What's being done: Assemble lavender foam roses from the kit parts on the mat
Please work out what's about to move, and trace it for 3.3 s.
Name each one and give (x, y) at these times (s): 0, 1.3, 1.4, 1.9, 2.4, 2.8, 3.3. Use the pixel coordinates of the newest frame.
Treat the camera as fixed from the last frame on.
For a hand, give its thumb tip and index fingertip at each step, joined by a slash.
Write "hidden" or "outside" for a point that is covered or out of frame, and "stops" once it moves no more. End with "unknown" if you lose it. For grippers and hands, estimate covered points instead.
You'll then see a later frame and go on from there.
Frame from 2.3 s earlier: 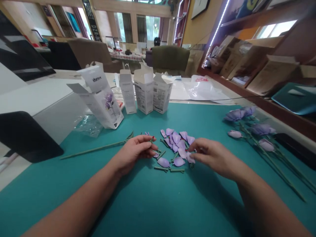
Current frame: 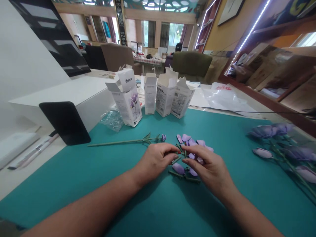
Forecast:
left hand: (177, 155)/(182, 155) (178, 156)/(180, 155) (177, 156)/(178, 156) (180, 155)/(181, 161) (181, 153)/(180, 161) (183, 154)/(182, 163) (183, 156)/(183, 164)
right hand: (184, 158)/(179, 148) (180, 157)/(177, 150) (181, 157)/(178, 149) (180, 155)/(176, 150) (192, 148)/(186, 142) (190, 149)/(187, 145) (189, 153)/(185, 149)

